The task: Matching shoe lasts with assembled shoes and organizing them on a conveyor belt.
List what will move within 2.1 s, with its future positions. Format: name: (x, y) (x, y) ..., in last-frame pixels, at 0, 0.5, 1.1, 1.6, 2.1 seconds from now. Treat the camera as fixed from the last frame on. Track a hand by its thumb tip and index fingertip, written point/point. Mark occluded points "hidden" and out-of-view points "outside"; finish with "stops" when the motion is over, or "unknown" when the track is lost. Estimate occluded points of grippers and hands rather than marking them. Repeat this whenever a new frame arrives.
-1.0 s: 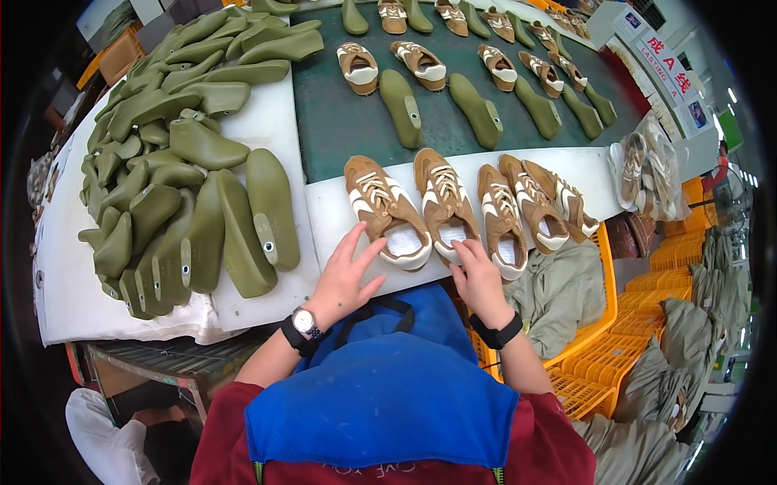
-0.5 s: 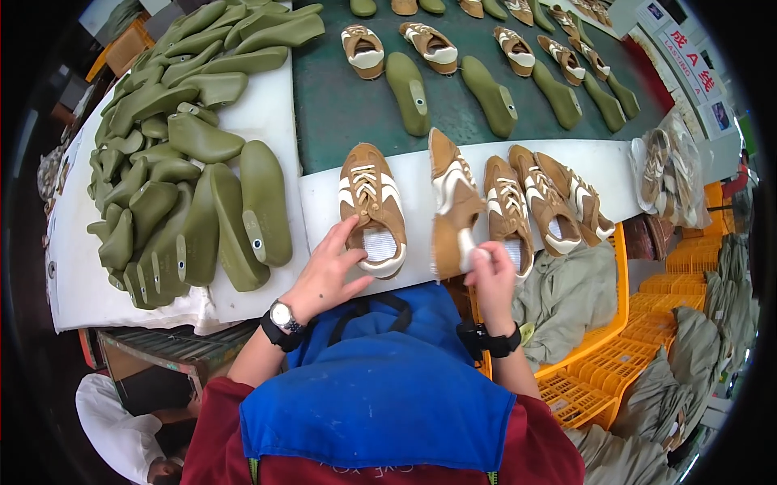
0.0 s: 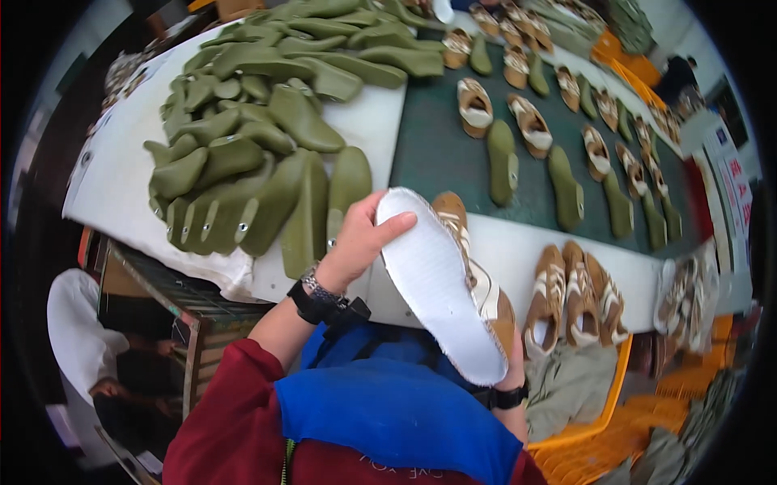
brown sneaker with white stripes: (439, 285) (438, 249) stops
brown sneaker with white stripes: (478, 276) (501, 265) (500, 264) (499, 257) (485, 249)
green plastic shoe last: (348, 192) (340, 193) (409, 165) (415, 149) (455, 160)
left hand: (411, 219)/(412, 200) (353, 243)/(343, 204) (408, 167)/(410, 144) (409, 176)/(404, 136) (440, 317)/(461, 274)
right hand: (509, 321)/(482, 311) (487, 302)/(495, 298) (474, 308)/(483, 300) (468, 303)/(476, 297) (462, 292)/(474, 279)

